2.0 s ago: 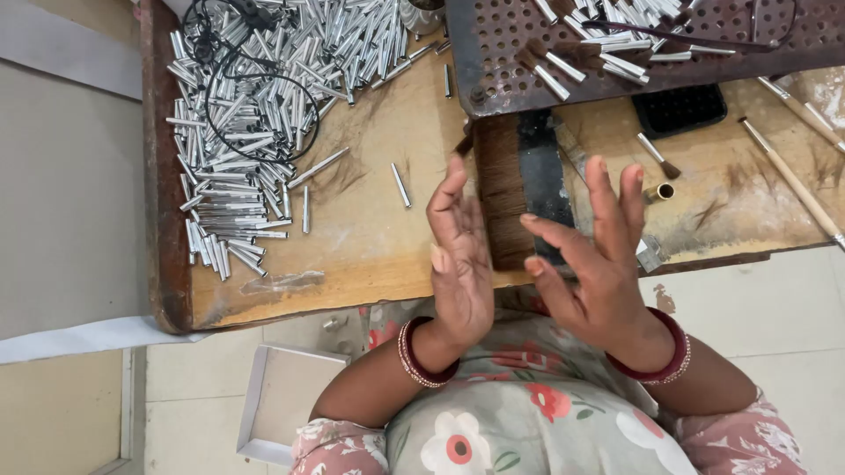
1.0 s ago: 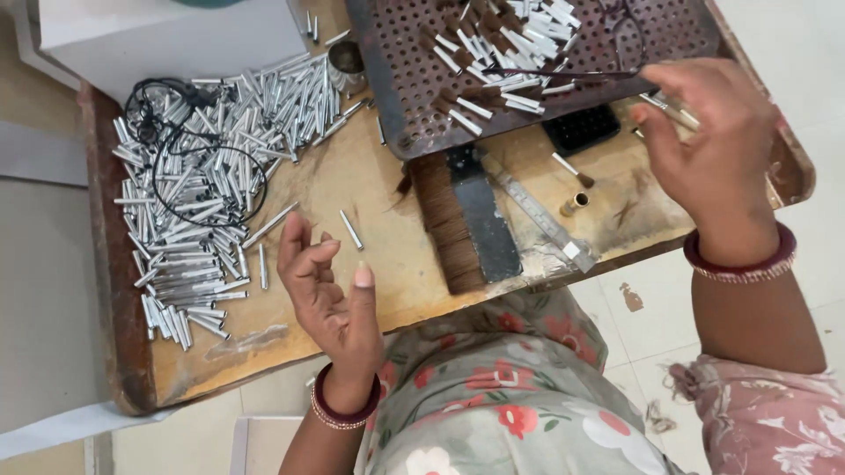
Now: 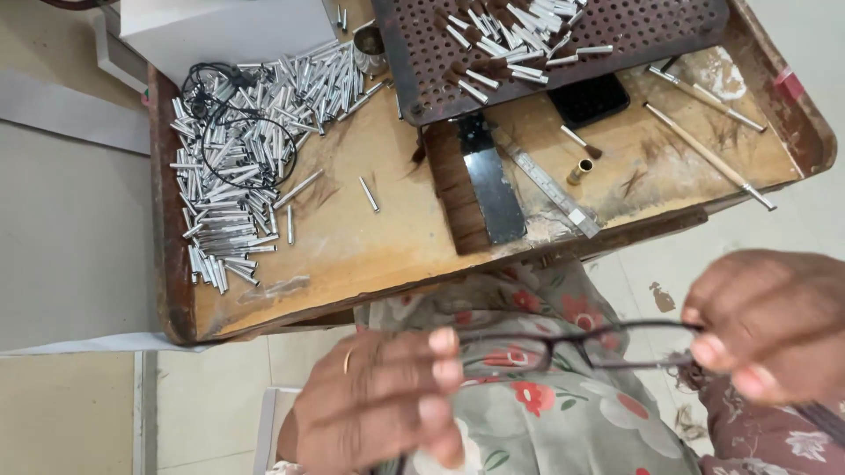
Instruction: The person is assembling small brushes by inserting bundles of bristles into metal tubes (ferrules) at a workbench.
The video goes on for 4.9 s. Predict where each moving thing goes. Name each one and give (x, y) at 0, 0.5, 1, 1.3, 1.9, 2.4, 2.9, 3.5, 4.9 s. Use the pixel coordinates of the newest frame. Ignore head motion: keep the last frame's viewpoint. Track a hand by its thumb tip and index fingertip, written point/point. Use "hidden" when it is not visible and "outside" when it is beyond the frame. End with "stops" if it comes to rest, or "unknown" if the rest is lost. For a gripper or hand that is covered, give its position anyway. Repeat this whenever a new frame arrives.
tuft of brown bristles: hidden hidden hidden hidden hidden hidden hidden (464, 261) (520, 274)
left hand: (461, 423)/(442, 381) (431, 463)/(426, 451) unknown
right hand: (718, 357)/(703, 348) (711, 355)/(703, 342) (660, 364)/(659, 354) (681, 379)/(683, 369) (707, 395)/(712, 381) (734, 325)/(743, 305) (522, 264)/(523, 229) (465, 261)/(462, 247) (504, 292)/(507, 257)

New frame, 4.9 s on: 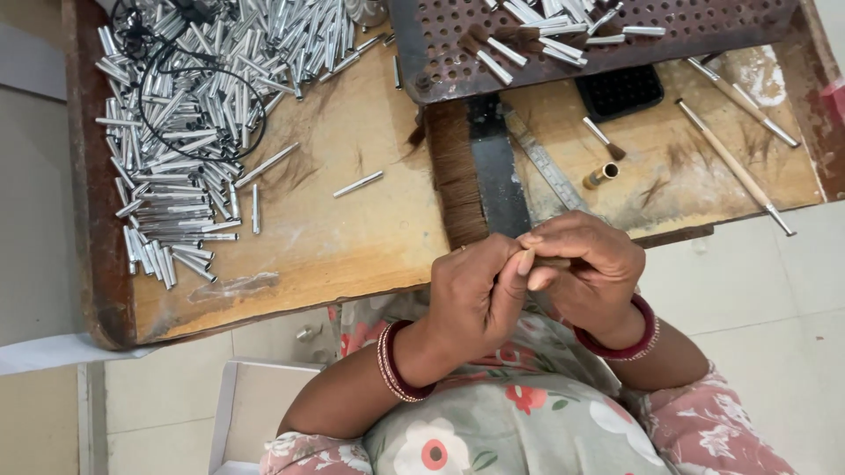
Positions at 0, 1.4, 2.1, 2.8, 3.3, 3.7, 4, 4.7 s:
small brass cup: (601, 175) (601, 175) (620, 170) (604, 181) (607, 169) stops
tuft of brown bristles: (549, 263) (628, 165) (623, 166) (620, 199) (617, 230) (622, 243) (557, 224) (552, 256)
left hand: (529, 254)/(524, 265) (576, 208)/(560, 141) (444, 199)/(423, 183) (490, 218)/(474, 202) (592, 227)/(596, 204) (598, 237)/(593, 243) (534, 228)/(534, 237) (545, 257)/(548, 262)
right hand: (527, 282)/(531, 240) (625, 189)/(692, 121) (588, 182)/(619, 169) (602, 172)/(614, 167) (667, 231)/(647, 218) (637, 263)/(623, 217) (700, 181)/(715, 170) (558, 239)/(569, 245)

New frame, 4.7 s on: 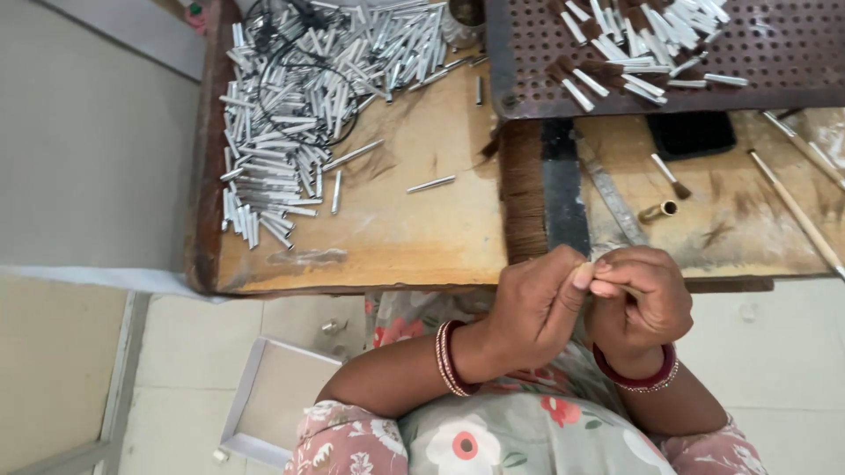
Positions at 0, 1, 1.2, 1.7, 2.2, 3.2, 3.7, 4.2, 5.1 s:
wooden tool with metal tips: (800, 218) (800, 218) (800, 218) (800, 218) (800, 218) (800, 218) (800, 218) outside (595, 275)
tuft of brown bristles: (590, 274) (634, 257) (644, 265) (602, 281) (600, 286) (599, 287) hidden hidden hidden
silver metal ferrule: hidden hidden (595, 301) (583, 276) (583, 282) (575, 286) (546, 280) (501, 249) (502, 232)
left hand: (587, 271)/(587, 278) (548, 253)/(589, 224) (577, 300)/(585, 291) (558, 272)/(567, 262) (553, 279)/(565, 264) (557, 288)/(558, 272) (548, 287)/(552, 267) (505, 250)/(504, 231) (497, 236)/(504, 221)
right hand: (597, 261)/(607, 268) (636, 265)/(632, 253) (626, 270)/(623, 261) (621, 281)/(612, 273) (591, 287)/(613, 272) (611, 388)/(629, 251) (560, 303)/(565, 282) (843, 222)/outside (597, 283)/(606, 272)

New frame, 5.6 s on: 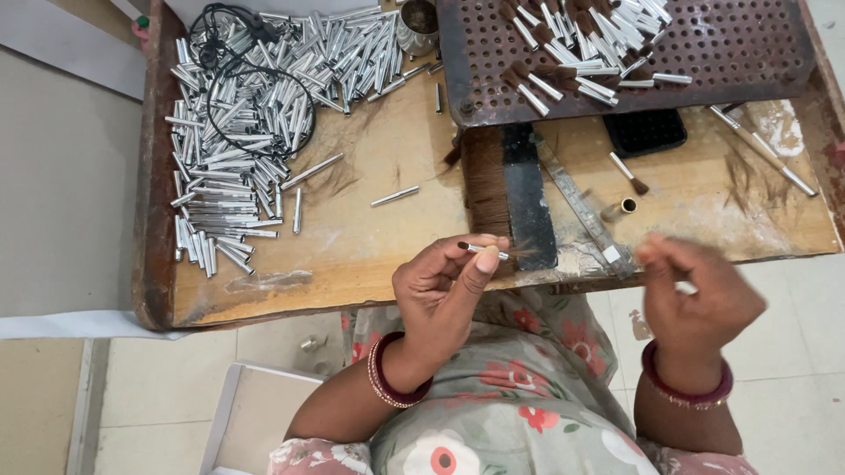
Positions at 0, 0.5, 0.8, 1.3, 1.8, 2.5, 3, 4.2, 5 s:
wooden tool with metal tips: (654, 261) (701, 200) stops
tuft of brown bristles: (465, 245) (540, 297) (538, 295) (537, 292) (538, 287) (541, 281) (544, 291) hidden (641, 272)
silver metal ferrule: (488, 252) (559, 304) (554, 306) (554, 302) (544, 306) (545, 295) (551, 303) (542, 314) (642, 293)
left hand: (489, 260)/(493, 248) (556, 308)/(565, 289) (527, 292)/(534, 285) (519, 292)/(534, 275) (525, 288)/(530, 289) (550, 307)/(550, 295) (551, 312)/(564, 306) (529, 289)/(534, 294) (594, 347)/(589, 304)
right hand: (648, 239)/(658, 234) (557, 314)/(565, 286) (555, 318)/(558, 295) (560, 318)/(561, 298) (549, 316)/(552, 308) (540, 308)/(550, 301) (557, 330)/(557, 292) (542, 321)/(545, 310) (646, 308)/(657, 297)

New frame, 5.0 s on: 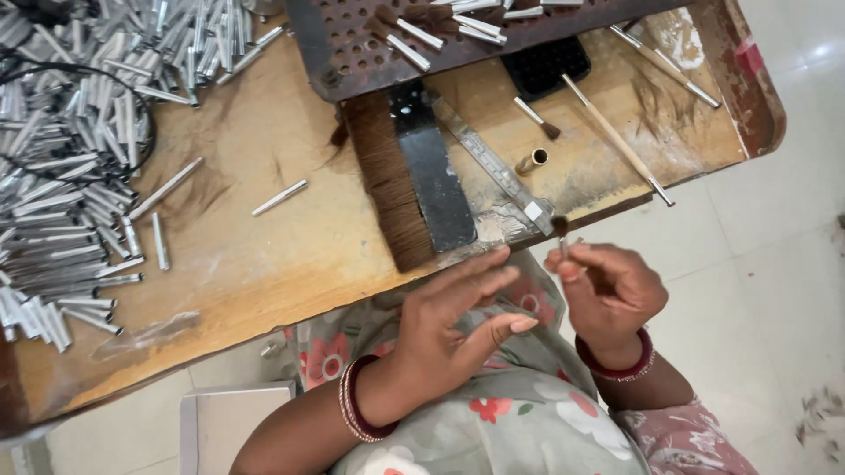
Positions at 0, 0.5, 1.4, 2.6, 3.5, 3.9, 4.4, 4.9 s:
small brass cup: (531, 162) (531, 162) (531, 162) (531, 162) (531, 162) (539, 173) (521, 179) (527, 161)
tuft of brown bristles: hidden hidden hidden (449, 241) (560, 156) (545, 167) (532, 171) (530, 158)
left hand: (520, 324)/(510, 277) (548, 310)/(527, 294) (432, 275)/(364, 196) (400, 265)/(384, 240) (474, 207)/(404, 123) (525, 178)/(538, 107) (510, 214)/(520, 95) (353, 230)/(333, 244)
right hand: (569, 264)/(579, 249) (584, 258)/(582, 247) (463, 258)/(463, 233) (464, 239)/(474, 230) (573, 148)/(573, 150) (544, 162)/(545, 160) (514, 247)/(535, 151) (503, 175)/(527, 160)

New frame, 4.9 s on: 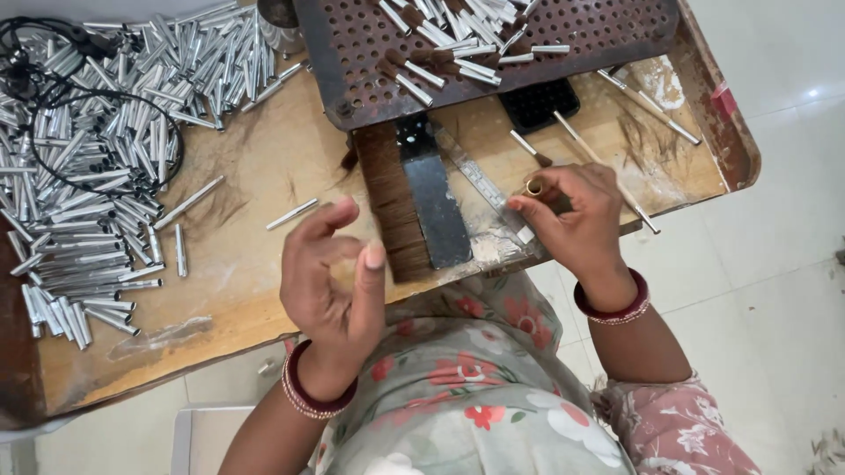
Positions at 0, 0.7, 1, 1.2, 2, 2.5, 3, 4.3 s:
tuft of brown bristles: (536, 186) (540, 180) (536, 194) (533, 204) (518, 257) (512, 270) (531, 235) (507, 278)
left hand: (379, 243)/(362, 254) (370, 235)/(354, 227) (372, 233)/(353, 223) (381, 233)/(364, 224) (508, 252)/(508, 257) (504, 262)/(512, 266) (208, 229)/(187, 218) (470, 281)/(470, 269)
right hand: (511, 202)/(533, 188) (511, 197)/(538, 186) (526, 183)/(542, 167) (529, 180)/(543, 175) (540, 263)/(534, 247) (519, 260)/(531, 251) (551, 230)/(562, 223) (521, 277)/(517, 267)

